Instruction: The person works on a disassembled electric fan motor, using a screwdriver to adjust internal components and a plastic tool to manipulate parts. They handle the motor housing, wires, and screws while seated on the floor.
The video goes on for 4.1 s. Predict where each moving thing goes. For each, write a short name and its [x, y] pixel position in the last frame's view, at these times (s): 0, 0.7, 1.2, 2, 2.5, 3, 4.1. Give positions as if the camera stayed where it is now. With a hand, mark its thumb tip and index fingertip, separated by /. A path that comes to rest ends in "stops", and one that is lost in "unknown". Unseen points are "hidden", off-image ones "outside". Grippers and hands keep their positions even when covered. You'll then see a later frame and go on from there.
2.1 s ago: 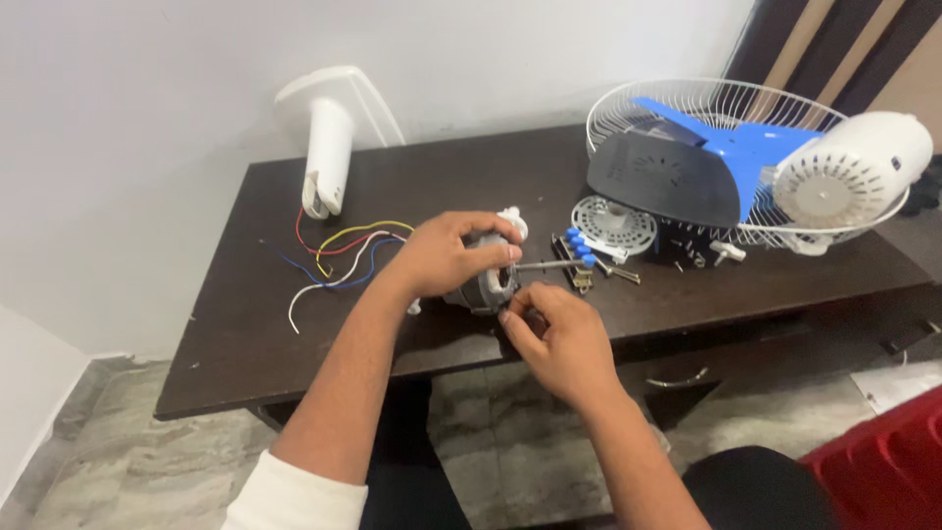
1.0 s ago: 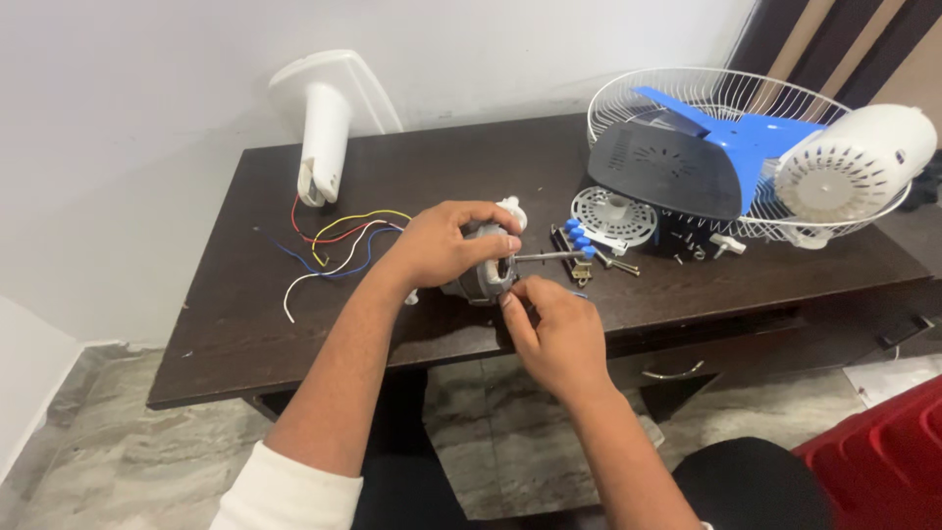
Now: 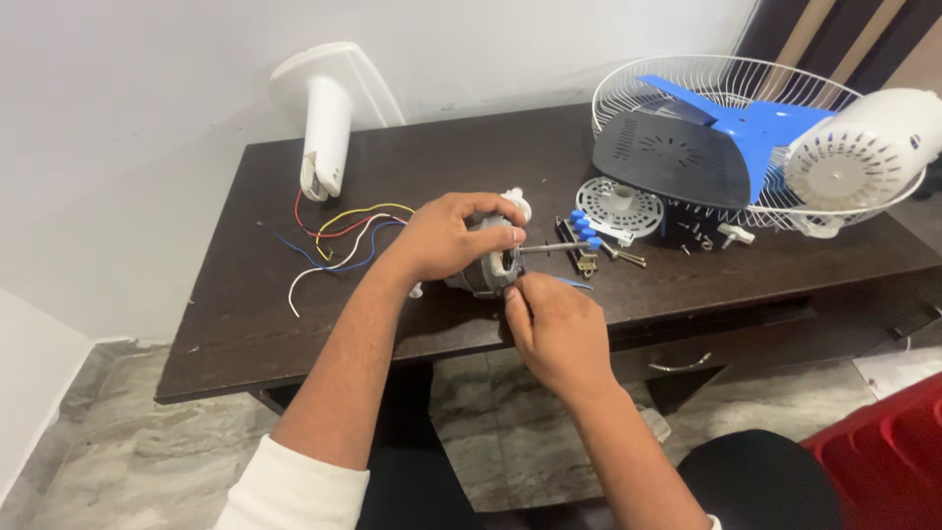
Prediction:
grey fan motor with shaft and wires: [486, 258] [484, 261] [486, 262] [492, 261] [493, 264] [493, 263] [494, 286]
small blue screwdriver: [571, 283] [571, 283] [541, 285] [545, 296] [546, 296] [529, 313] [525, 331]
left hand: [517, 241]/[516, 225] [516, 247]/[515, 230] [517, 246]/[516, 227] [523, 252]/[520, 232] [522, 254]/[519, 237] [527, 262]/[525, 241] [527, 277]/[535, 260]
right hand: [508, 292]/[519, 297] [538, 292]/[535, 294] [550, 315]/[552, 295] [555, 308]/[554, 302] [557, 316]/[553, 300] [541, 328]/[529, 331] [546, 361]/[537, 334]

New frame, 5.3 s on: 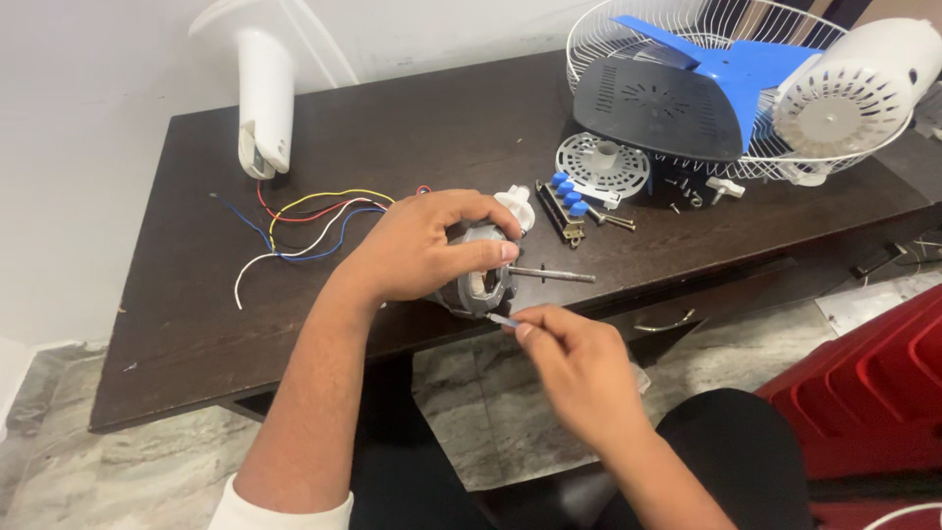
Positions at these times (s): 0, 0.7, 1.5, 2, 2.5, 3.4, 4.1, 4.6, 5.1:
grey fan motor with shaft and wires: [471, 271] [479, 286] [482, 283] [481, 290] stops
small blue screwdriver: [506, 322] [504, 331] [517, 338] [499, 333] [517, 352] [490, 332] [497, 327] [500, 331] [493, 336]
left hand: [507, 252]/[510, 233] [507, 272]/[509, 251] [507, 293]/[533, 210] [514, 294]/[518, 248] stops
right hand: [529, 331]/[518, 324] [520, 330]/[517, 338] [507, 338]/[509, 328] [501, 335]/[494, 330] [497, 340]/[500, 341] [497, 342]/[505, 341] [503, 331]/[498, 334] stops

